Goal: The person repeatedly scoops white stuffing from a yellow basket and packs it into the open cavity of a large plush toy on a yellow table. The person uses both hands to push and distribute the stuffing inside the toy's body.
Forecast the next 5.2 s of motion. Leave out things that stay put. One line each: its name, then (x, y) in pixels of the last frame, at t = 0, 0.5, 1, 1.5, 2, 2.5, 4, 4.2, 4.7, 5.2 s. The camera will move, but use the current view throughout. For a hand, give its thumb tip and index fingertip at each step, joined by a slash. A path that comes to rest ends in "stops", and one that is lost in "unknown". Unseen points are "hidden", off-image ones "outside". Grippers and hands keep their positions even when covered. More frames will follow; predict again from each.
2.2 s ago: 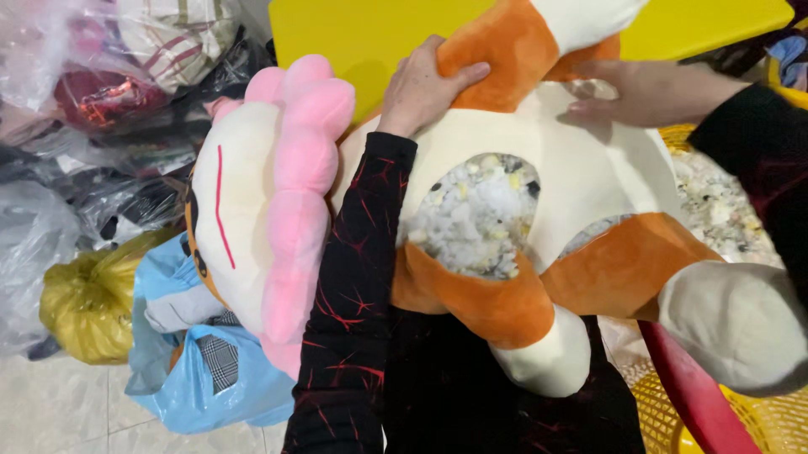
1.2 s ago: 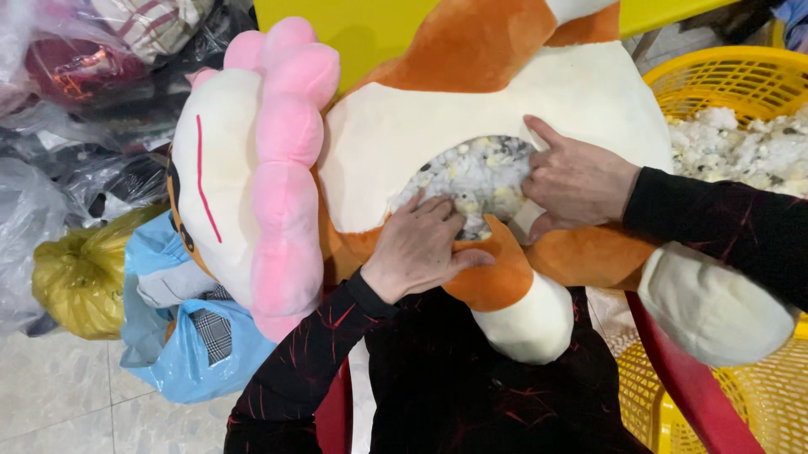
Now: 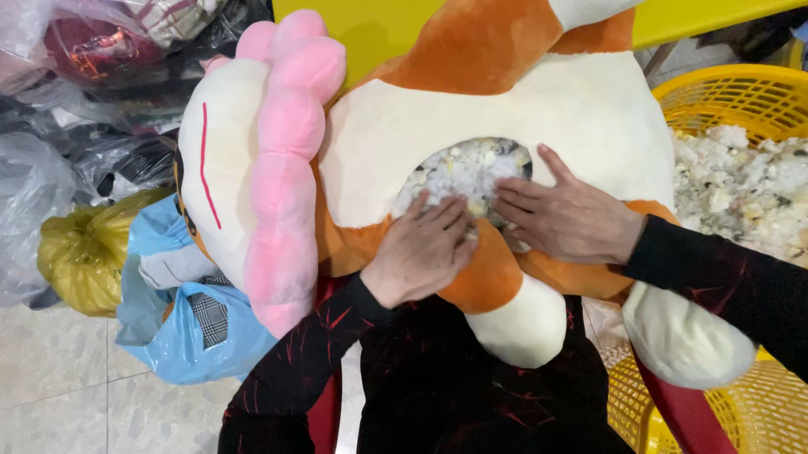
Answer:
large orange and white plush lion with pink mane: (448, 170) (461, 161) (484, 154) (484, 154) (484, 154) (484, 154) (434, 162) (440, 155) (444, 158) (437, 150)
clump of white stuffing: hidden hidden outside (807, 244) (773, 251) outside (471, 185) (473, 179) (468, 184) hidden
left hand: (475, 250)/(472, 216) (510, 234)/(523, 196) (720, 235)/(724, 218) (705, 269)/(701, 251) (734, 255)/(726, 236) outside (457, 239)/(460, 205) (472, 243)/(450, 215) (474, 249)/(455, 205) (452, 195)/(419, 213)
right hand: (519, 243)/(491, 205) (741, 192)/(712, 164) outside (752, 254)/outside (715, 264)/(733, 258) outside (526, 214)/(483, 167) (537, 205)/(510, 186) (503, 225)/(494, 202) (500, 145)/(523, 134)

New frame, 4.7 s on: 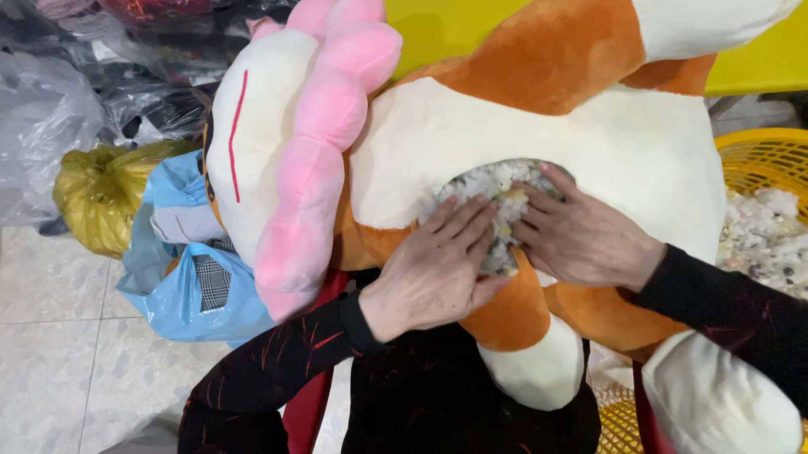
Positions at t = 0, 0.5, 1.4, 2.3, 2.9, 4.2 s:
large orange and white plush lion with pink mane: (480, 177) (472, 166) (479, 170) (460, 164) (462, 174) (459, 183)
left hand: (499, 280)/(485, 229) (480, 216)/(441, 228) (501, 259)/(510, 213) (497, 246)/(519, 191) (472, 212)/(442, 91) (468, 173)/(397, 80)
right hand: (530, 256)/(524, 231) (540, 171)/(566, 163) (536, 271)/(524, 200) (562, 217)/(539, 183) (494, 168)/(489, 113) (463, 67)/(427, 27)

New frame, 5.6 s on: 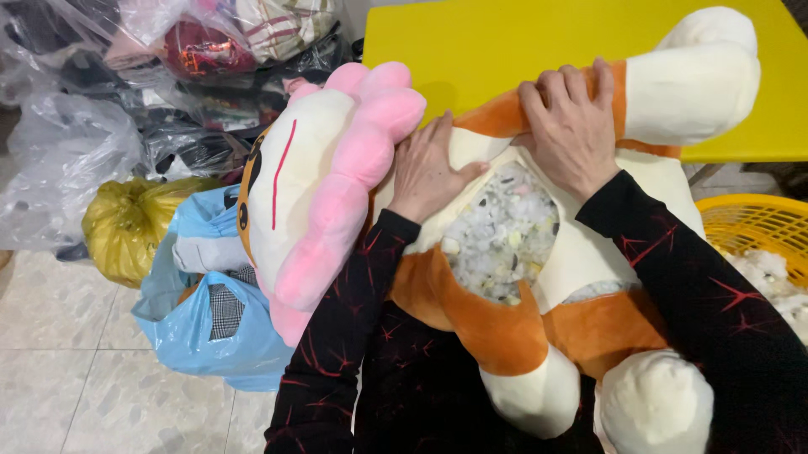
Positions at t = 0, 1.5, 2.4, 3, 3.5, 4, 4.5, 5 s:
large orange and white plush lion with pink mane: (486, 208) (496, 219) (499, 213) (503, 201) (501, 205) (497, 211) (501, 206) (484, 200)
left hand: (488, 168)/(449, 111) (561, 162)/(567, 47) (438, 169)/(433, 136) (519, 246)/(531, 213) (497, 233)/(505, 191) (495, 241)/(513, 210) (434, 178)/(435, 149) (440, 179)/(444, 140)
right hand: (524, 134)/(534, 96) (615, 215)/(605, 201) (551, 242)/(543, 203) (547, 269)/(548, 226) (546, 215)/(559, 200) (550, 242)/(534, 209) (478, 249)/(479, 199) (459, 207)/(452, 198)

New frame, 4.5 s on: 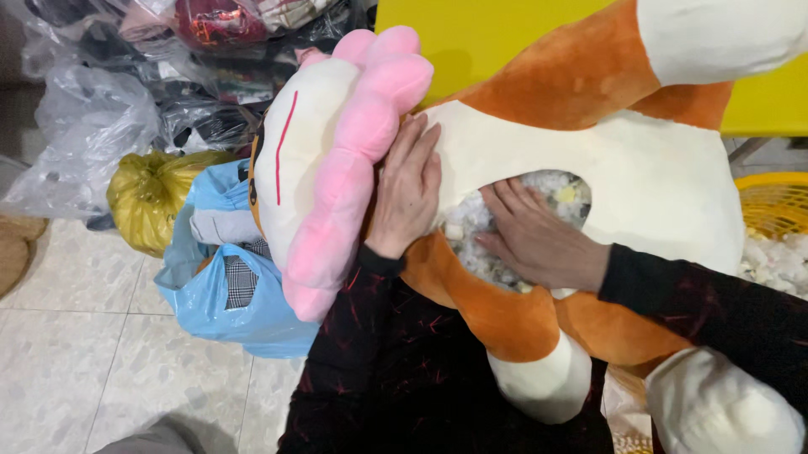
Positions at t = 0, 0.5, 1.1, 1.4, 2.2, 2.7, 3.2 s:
large orange and white plush lion with pink mane: (505, 189) (491, 182) (506, 194) (493, 196) (511, 167) (487, 190) (502, 185)
left hand: (433, 160)/(435, 128) (441, 160)/(446, 118) (519, 246)/(532, 210) (501, 215)/(499, 183) (530, 216)/(563, 175) (523, 206)/(521, 198) (520, 202)/(519, 194)
right hand: (479, 235)/(482, 181) (466, 189)/(459, 179) (552, 251)/(542, 210) (559, 227)/(601, 234) (682, 183)/(655, 153) (639, 192)/(661, 133) (639, 197)/(647, 137)

